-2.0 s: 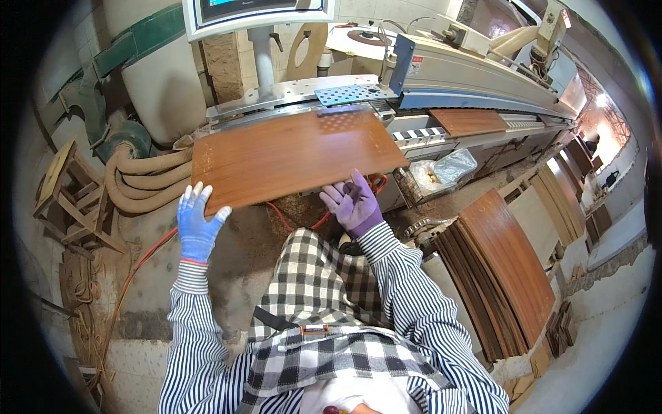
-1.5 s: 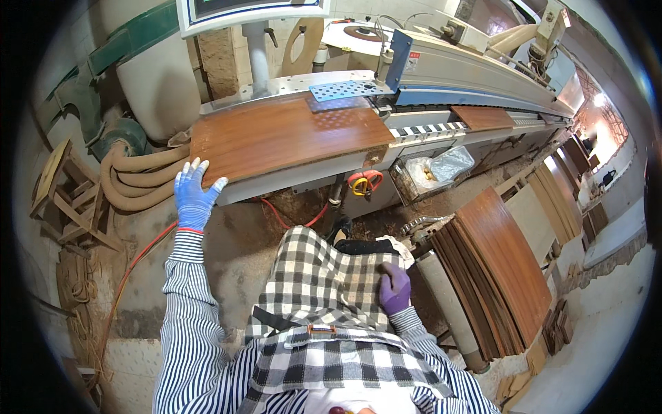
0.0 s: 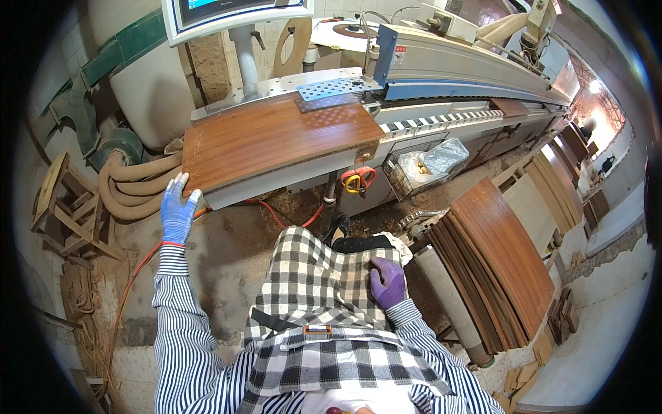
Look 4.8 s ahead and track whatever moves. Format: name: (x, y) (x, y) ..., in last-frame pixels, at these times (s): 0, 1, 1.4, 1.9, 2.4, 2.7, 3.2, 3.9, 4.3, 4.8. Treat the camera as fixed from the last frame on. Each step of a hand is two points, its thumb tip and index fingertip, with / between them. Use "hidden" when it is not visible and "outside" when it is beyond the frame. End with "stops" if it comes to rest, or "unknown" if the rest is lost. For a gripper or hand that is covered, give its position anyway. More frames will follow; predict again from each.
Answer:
brown wooden panel: (284, 139) (336, 128) (495, 105) stops
brown wooden panel: (510, 254) (507, 251) (494, 260) (496, 257) (414, 208) (316, 177) (283, 135) stops
left hand: (197, 193)/(185, 174) (267, 169)/(244, 147) (263, 166)/(249, 147) (263, 170)/(249, 147) (286, 234)/(268, 187) (250, 238)/(226, 206) (224, 185)/(203, 166) (203, 191)/(189, 174) stops
right hand: (374, 271)/(374, 260) (481, 261)/(501, 250) (458, 284)/(468, 275) (511, 303)/(502, 299) (452, 261)/(439, 255) (361, 203)/(347, 204) (382, 215)/(372, 209) (378, 266)/(380, 254) stops

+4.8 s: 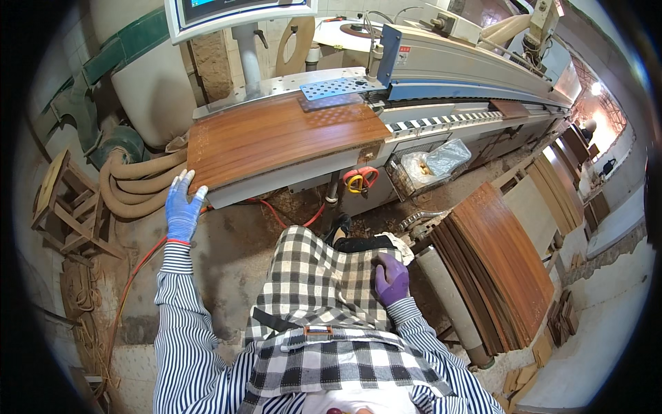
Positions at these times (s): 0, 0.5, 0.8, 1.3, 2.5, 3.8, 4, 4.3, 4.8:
brown wooden panel: (288, 137) (292, 138) (308, 131) (496, 108) stops
brown wooden panel: (509, 258) (509, 258) (509, 258) (506, 258) (478, 250) (288, 134) stops
left hand: (203, 189)/(191, 172) (208, 187)/(192, 167) (234, 178)/(213, 156) (272, 167)/(253, 143) (243, 181)/(228, 159) (223, 183)/(201, 165) (224, 182)/(201, 165) (223, 183)/(200, 165) (205, 190)/(190, 172)
right hand: (380, 267)/(381, 254) (380, 266)/(380, 255) (401, 262)/(401, 252) (487, 269)/(508, 258) (494, 298)/(485, 294) (393, 262)/(390, 254) (385, 266)/(383, 258) stops

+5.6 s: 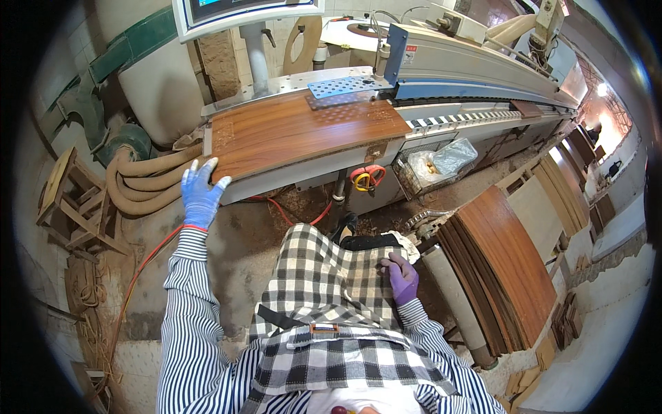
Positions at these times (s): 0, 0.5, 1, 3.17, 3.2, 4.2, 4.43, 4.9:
brown wooden panel: (312, 130) (354, 124) (523, 107) stops
brown wooden panel: (514, 260) (512, 260) (500, 266) (283, 132) (284, 131) (292, 133) (295, 132) (302, 131)
left hand: (228, 179)/(213, 160) (281, 165)/(259, 144) (270, 162)/(260, 145) (227, 183)/(206, 163) (225, 183)/(205, 164) (205, 188)/(195, 173) (206, 188)/(195, 173) (212, 185)/(199, 169)
right hand: (391, 263)/(389, 255) (486, 258)/(504, 245) (471, 288)/(487, 274) (381, 270)/(381, 261) stops

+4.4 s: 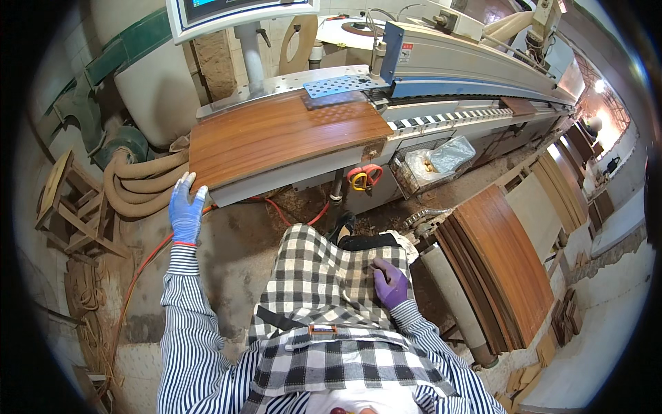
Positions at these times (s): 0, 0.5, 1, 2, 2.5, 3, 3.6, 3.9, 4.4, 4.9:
brown wooden panel: (290, 134) (297, 132) (334, 128) (525, 106) stops
brown wooden panel: (510, 259) (510, 259) (510, 259) (510, 259) (488, 266) (325, 187) (277, 135) (280, 135) stops
left hand: (203, 189)/(192, 174) (209, 186)/(196, 170) (270, 166)/(249, 146) (276, 165)/(265, 146) (245, 177)/(240, 156) (269, 246)/(249, 207) (218, 189)/(197, 171) (218, 186)/(194, 170) (201, 192)/(190, 176) (200, 191)/(190, 177)
right hand: (377, 270)/(376, 261) (376, 271)/(376, 261) (443, 257)/(447, 245) (471, 298)/(465, 297) (502, 310)/(496, 304) (399, 223)/(391, 211) (385, 203)/(370, 196) (386, 271)/(386, 262) stops

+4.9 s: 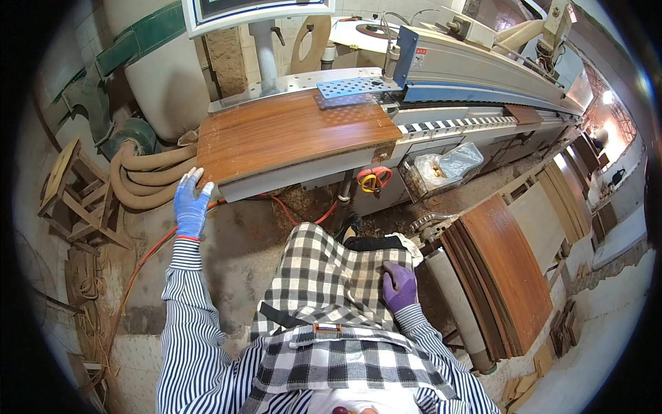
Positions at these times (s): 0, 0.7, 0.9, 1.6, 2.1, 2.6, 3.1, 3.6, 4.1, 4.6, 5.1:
brown wooden panel: (300, 131) (327, 125) (343, 126) (519, 113) stops
brown wooden panel: (512, 267) (512, 267) (512, 267) (504, 272) (501, 274) (470, 238) (315, 166) (292, 130) (298, 130) stops
left hand: (209, 185)/(199, 170) (246, 173)/(232, 156) (272, 166)/(255, 147) (283, 163)/(270, 141) (283, 163)/(271, 142) (266, 191)/(251, 164) (251, 217)/(231, 192) (238, 177)/(215, 160) (217, 183)/(201, 166) (211, 184)/(199, 168) (210, 184)/(198, 167)
right hand: (387, 274)/(386, 265) (393, 272)/(392, 264) (424, 268)/(426, 258) (479, 288)/(498, 276) (500, 314)/(488, 309) (483, 288)/(474, 286) (361, 187)/(350, 190) (393, 238)/(386, 233) (389, 268)/(389, 258) stops

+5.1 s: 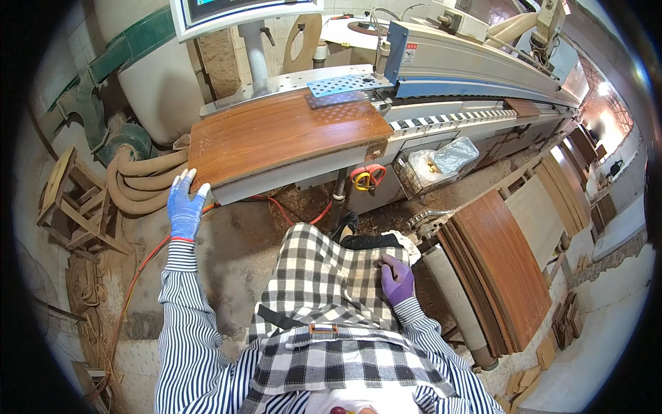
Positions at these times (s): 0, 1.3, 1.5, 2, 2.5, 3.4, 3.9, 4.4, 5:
brown wooden panel: (290, 131) (507, 108) stops
brown wooden panel: (507, 262) (497, 267) (498, 267) (489, 265) (362, 180) (295, 132) stops
left hand: (205, 187)/(192, 171) (280, 165)/(267, 142) (281, 165)/(269, 143) (232, 177)/(224, 166) (268, 233)/(246, 193) (234, 179)/(214, 159) (232, 179)/(212, 159) unknown
right hand: (384, 266)/(384, 257) (463, 288)/(484, 273) (471, 299)/(464, 295) (502, 313)/(496, 308) (416, 218)/(405, 214) (479, 256)/(499, 244) (466, 279)/(479, 267) (490, 294)/(477, 290) (495, 296)/(486, 292)

